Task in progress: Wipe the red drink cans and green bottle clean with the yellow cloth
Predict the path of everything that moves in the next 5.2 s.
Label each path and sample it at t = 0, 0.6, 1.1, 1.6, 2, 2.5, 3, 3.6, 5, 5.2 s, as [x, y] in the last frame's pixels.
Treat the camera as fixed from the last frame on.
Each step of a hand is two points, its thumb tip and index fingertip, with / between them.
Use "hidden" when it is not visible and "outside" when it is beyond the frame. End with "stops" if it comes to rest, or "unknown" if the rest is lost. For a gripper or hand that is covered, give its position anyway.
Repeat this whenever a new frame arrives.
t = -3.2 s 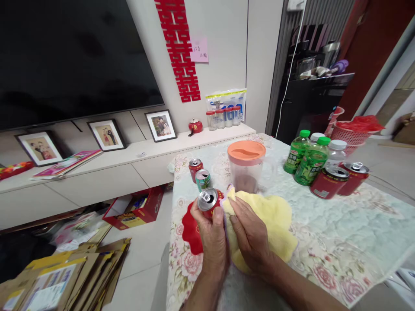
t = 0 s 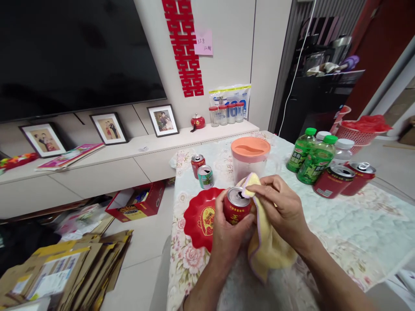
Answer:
red drink can: [237, 206] [238, 207] [235, 205] [228, 200] [237, 204] [226, 200] [228, 199] [231, 201] [228, 202] [225, 201]
yellow cloth: [267, 238] [266, 237] [262, 235] [258, 236] [263, 237] [262, 239] [259, 237] [261, 236] [256, 225] [259, 226]
left hand: [252, 214]/[231, 192] [253, 214]/[232, 192] [250, 213]/[230, 192] [235, 203]/[222, 192] [246, 211]/[231, 191] [234, 202]/[219, 191] [232, 204]/[220, 191] [240, 205]/[221, 193] [234, 205]/[222, 191] [232, 205]/[219, 191]
right hand: [259, 193]/[245, 191] [259, 203]/[247, 202] [254, 194]/[245, 191] [246, 198]/[239, 195] [252, 190]/[248, 191] [243, 196]/[241, 202] [246, 194]/[239, 190] [246, 194]/[240, 193] [246, 202]/[236, 184] [245, 204]/[230, 191]

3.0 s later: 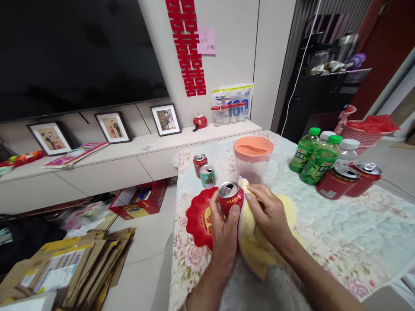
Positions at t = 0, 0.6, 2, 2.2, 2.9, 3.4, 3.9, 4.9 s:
yellow cloth: [261, 236] [263, 235] [258, 224] stops
left hand: [234, 203]/[222, 190] [242, 204]/[223, 192] [236, 204]/[224, 190] [234, 204]/[221, 190] [242, 206]/[227, 192] [236, 202]/[219, 191] unknown
right hand: [248, 194]/[241, 190] [248, 193]/[241, 192] [248, 202]/[238, 183] [247, 203]/[232, 190] [249, 198]/[240, 185] [245, 205]/[238, 211] [250, 198]/[241, 187] [247, 197]/[242, 194]

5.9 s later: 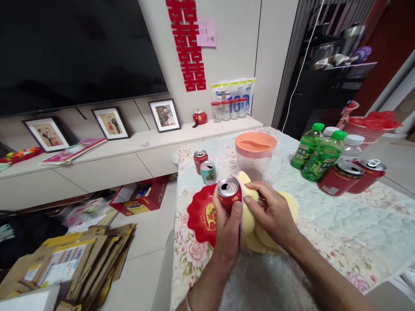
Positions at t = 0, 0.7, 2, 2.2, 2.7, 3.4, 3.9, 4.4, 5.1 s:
red drink can: [230, 195] [234, 196] [226, 198] [229, 198] [238, 201] [232, 198] [236, 201] [233, 198] [234, 199]
yellow cloth: [261, 221] [262, 222] [267, 231] [267, 231] [267, 226] [269, 232] [268, 228] [270, 234] [270, 233]
left hand: [235, 198]/[223, 186] [240, 201]/[229, 188] [235, 199]/[223, 189] [237, 198]/[225, 188] [253, 208]/[232, 190] [241, 200]/[228, 188] [253, 208]/[233, 189] [244, 201]/[227, 187] [244, 203]/[228, 186]
right hand: [247, 196]/[243, 189] [253, 193]/[246, 188] [246, 209]/[247, 207] [250, 211]/[250, 207] [251, 195]/[254, 194] [249, 210]/[252, 206] [250, 202]/[253, 200] [247, 209]/[251, 206] [245, 211]/[250, 206]

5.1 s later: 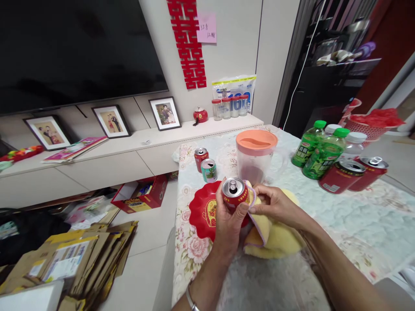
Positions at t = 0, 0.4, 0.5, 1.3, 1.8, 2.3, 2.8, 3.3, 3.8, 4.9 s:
red drink can: [235, 196] [238, 196] [238, 196] [235, 195] [232, 195] [234, 195] [226, 192] [230, 193] [231, 193] hidden
yellow cloth: [271, 230] [270, 225] [269, 225] [260, 224] [268, 227] [262, 222] [263, 228] [264, 227] [266, 228] [258, 224]
left hand: [245, 201]/[229, 183] [248, 201]/[231, 184] [249, 202]/[232, 185] [247, 200]/[231, 184] [243, 201]/[228, 186] [242, 199]/[233, 185] [233, 194]/[222, 183] [239, 194]/[224, 183] [238, 193]/[227, 184] unknown
right hand: [246, 208]/[251, 204] [251, 194]/[251, 186] [252, 193]/[251, 187] [250, 200]/[243, 196] [247, 191]/[248, 196] [252, 196]/[250, 191] [244, 201]/[245, 199] [246, 197]/[243, 193] [248, 195]/[244, 190] [250, 195]/[246, 192]

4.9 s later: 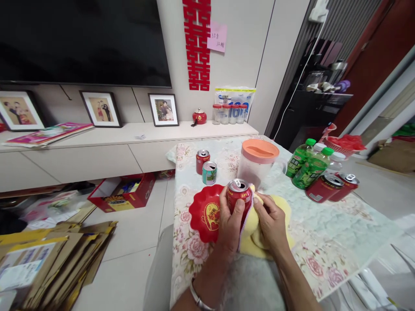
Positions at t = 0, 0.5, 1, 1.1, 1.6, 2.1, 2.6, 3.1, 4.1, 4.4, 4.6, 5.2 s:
red drink can: hidden [245, 198] [240, 199] [240, 199] [247, 201] [245, 200] [241, 199] [246, 201] [249, 204] [254, 206] [251, 205] [244, 203]
yellow cloth: [259, 226] [259, 225] [259, 229] [259, 229] [259, 230] [258, 231] [258, 232] [259, 233] [267, 230] [277, 233] [275, 232] [265, 240]
right hand: [253, 199]/[249, 196] [260, 193]/[259, 192] [255, 207]/[256, 204] [255, 209]/[255, 207] [261, 203]/[262, 200] [258, 210]/[259, 208] [254, 205]/[256, 202] [259, 210]/[261, 205] [265, 197]/[262, 194] [264, 190]/[258, 192] [264, 194]/[260, 197] [254, 207]/[244, 204]

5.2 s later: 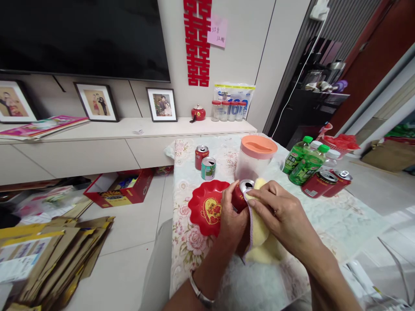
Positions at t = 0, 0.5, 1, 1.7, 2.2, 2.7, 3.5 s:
red drink can: [243, 196] [246, 196] [242, 196] [251, 200] [258, 204] [253, 208] hidden
yellow cloth: [262, 230] [260, 224] [270, 221] [264, 232] [269, 231] [264, 245] [258, 243]
right hand: [252, 199]/[243, 196] [264, 185]/[256, 177] [259, 202]/[252, 190] [270, 198]/[254, 192] [275, 206]/[264, 199] [271, 204]/[254, 199] [251, 207]/[250, 200]

